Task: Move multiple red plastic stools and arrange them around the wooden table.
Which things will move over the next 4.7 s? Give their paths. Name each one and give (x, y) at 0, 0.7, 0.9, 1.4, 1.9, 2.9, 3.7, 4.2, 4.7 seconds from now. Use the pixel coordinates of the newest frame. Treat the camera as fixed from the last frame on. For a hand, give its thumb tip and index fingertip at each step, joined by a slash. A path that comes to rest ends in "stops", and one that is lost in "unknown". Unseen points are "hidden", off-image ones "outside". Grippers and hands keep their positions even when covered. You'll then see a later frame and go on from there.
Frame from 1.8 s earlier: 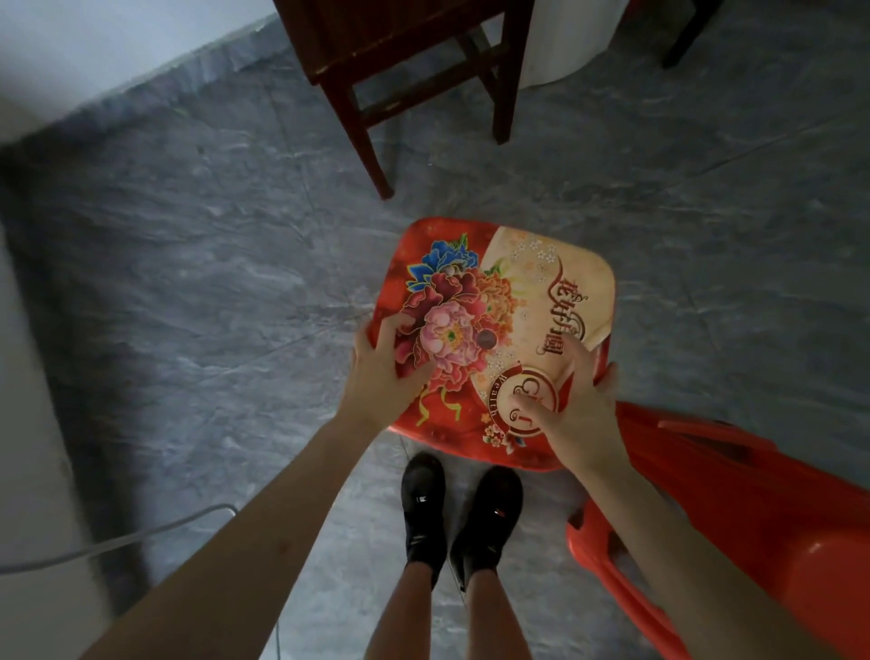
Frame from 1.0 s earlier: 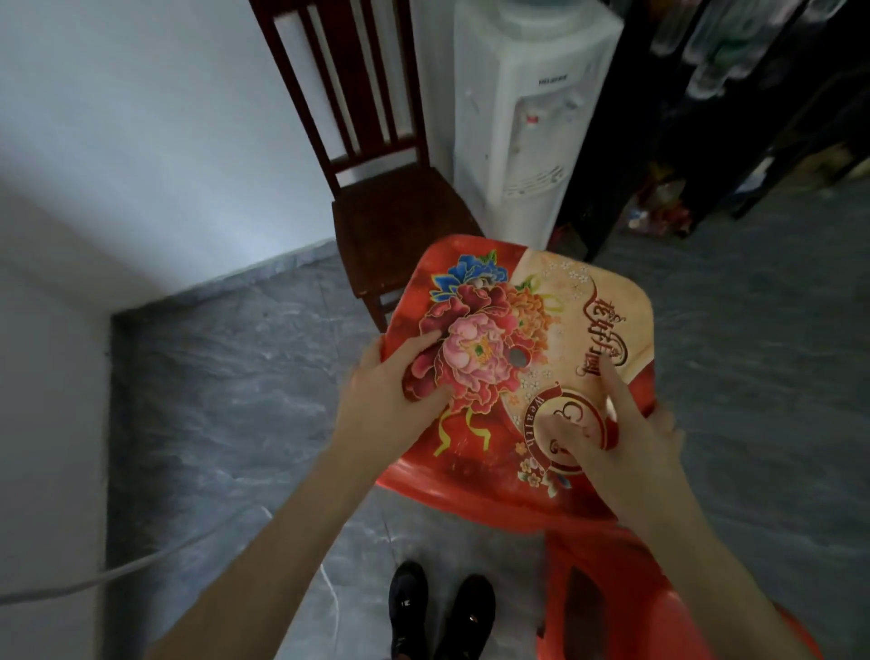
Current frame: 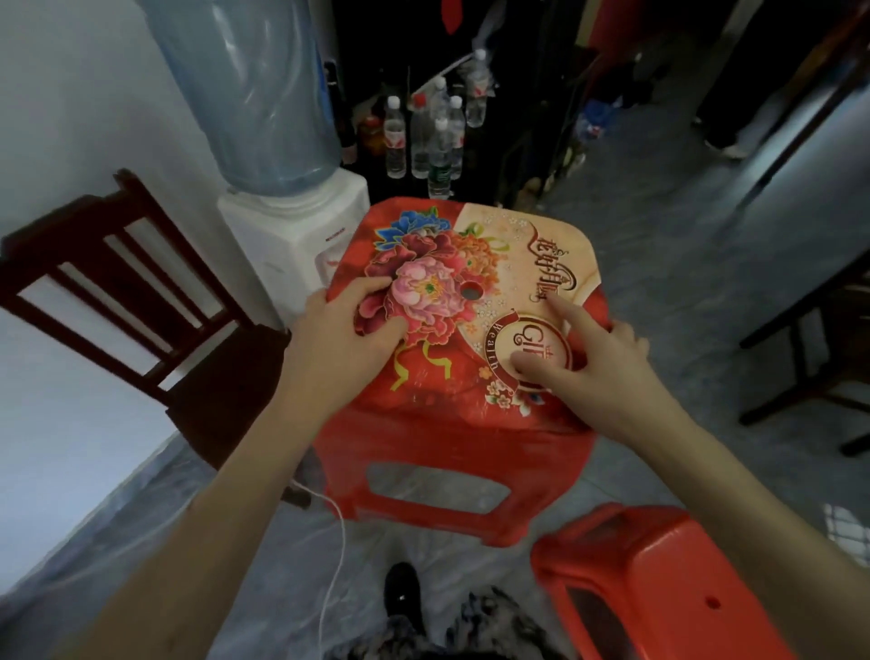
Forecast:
red plastic stool with floral printed seat: (465, 340) (678, 278) (766, 278) outside outside outside outside outside outside
left hand: (406, 317)/(394, 272) (654, 243)/(662, 211) (728, 244)/(750, 218) outside outside outside outside outside outside
right hand: (516, 354)/(552, 286) (720, 304)/(785, 289) (791, 313)/outside outside outside outside outside outside outside

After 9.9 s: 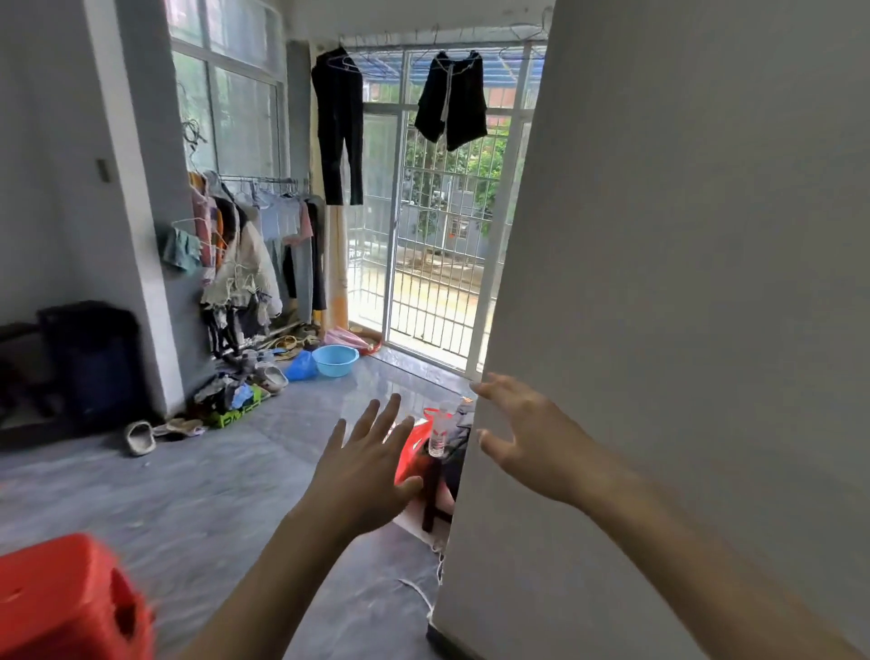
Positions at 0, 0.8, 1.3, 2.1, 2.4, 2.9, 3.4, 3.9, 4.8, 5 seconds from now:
left hand: (425, 472)/(415, 405) (341, 338)/(326, 303) (252, 283)/(235, 262) (164, 254)/(147, 233) (126, 250)/(107, 231) (34, 281)/(6, 270) outside outside outside outside
right hand: (477, 430)/(468, 376) (367, 315)/(362, 291) (265, 268)/(260, 248) (182, 239)/(177, 223) (139, 232)/(129, 217) (58, 264)/(40, 254) outside outside outside outside

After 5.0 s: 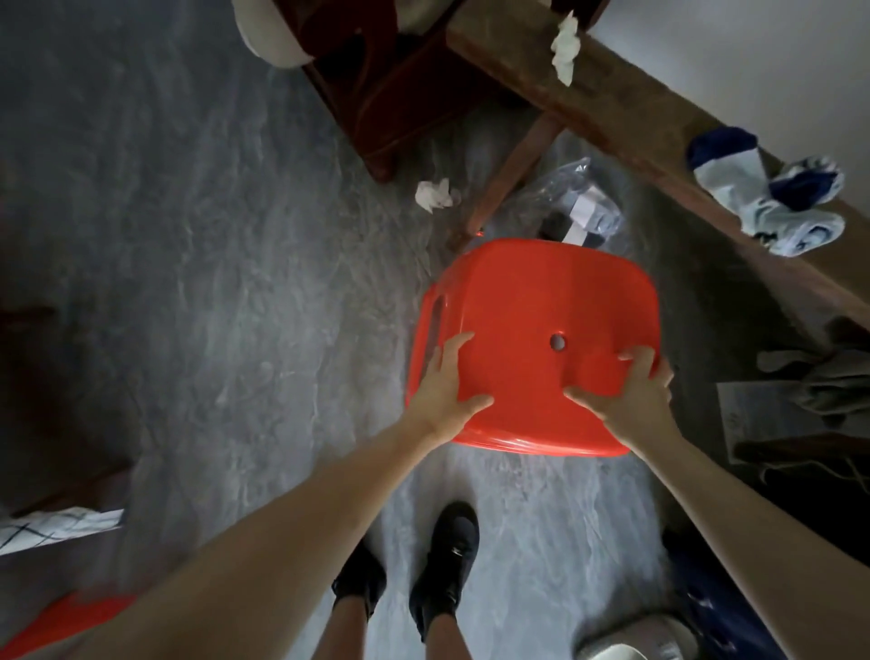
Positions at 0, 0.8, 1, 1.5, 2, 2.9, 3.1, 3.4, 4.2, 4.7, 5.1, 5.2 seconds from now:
plain red plastic stool: (546, 346) (357, 300) (258, 298) (180, 289) (197, 312) stops
left hand: (491, 400)/(469, 330) (230, 372)/(189, 309) (117, 382)/(51, 337) (47, 406)/outside outside outside outside unknown
right hand: (563, 396)/(620, 362) (326, 341)/(348, 264) (205, 323)/(206, 251) outside outside outside outside unknown

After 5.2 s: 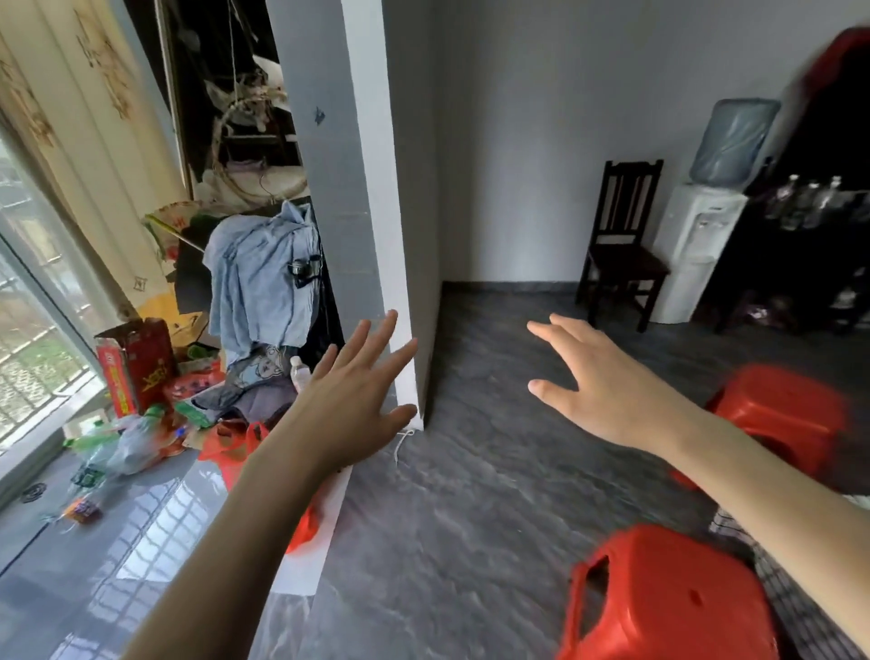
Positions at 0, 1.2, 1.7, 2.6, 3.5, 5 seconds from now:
plain red plastic stool: (669, 599) (669, 599) (669, 599) (689, 631) (706, 649) (685, 637)
left hand: (417, 401)/(420, 330) (767, 453)/(827, 432) (643, 530)/(683, 535) (674, 566)/(699, 540) (672, 560)/(712, 545) (602, 253)/(606, 227)
right hand: (530, 378)/(530, 317) (831, 524)/outside (667, 577)/(723, 607) (655, 603)/(725, 617) (678, 622)/(747, 617) (627, 262)/(648, 236)

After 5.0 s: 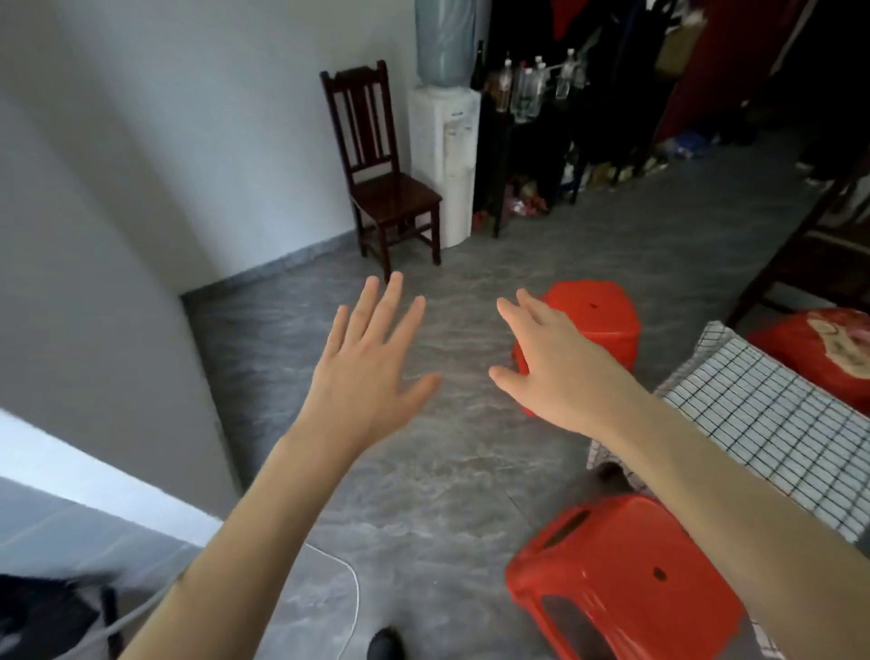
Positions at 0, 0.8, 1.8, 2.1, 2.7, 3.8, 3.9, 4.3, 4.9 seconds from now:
left hand: (442, 369)/(418, 293) (307, 278)/(292, 238) (388, 140)/(382, 123) (381, 108)/(378, 86) (494, 117)/(509, 101) (632, 147)/(656, 151) (636, 155)/(659, 159) (619, 214)/(633, 227) (600, 296)/(617, 305)
right hand: (491, 364)/(499, 292) (381, 276)/(405, 232) (416, 152)/(426, 132) (408, 122)/(421, 106) (514, 144)/(535, 139) (627, 172)/(647, 185) (629, 174)/(649, 188) (608, 211)/(622, 227) (576, 276)/(577, 302)

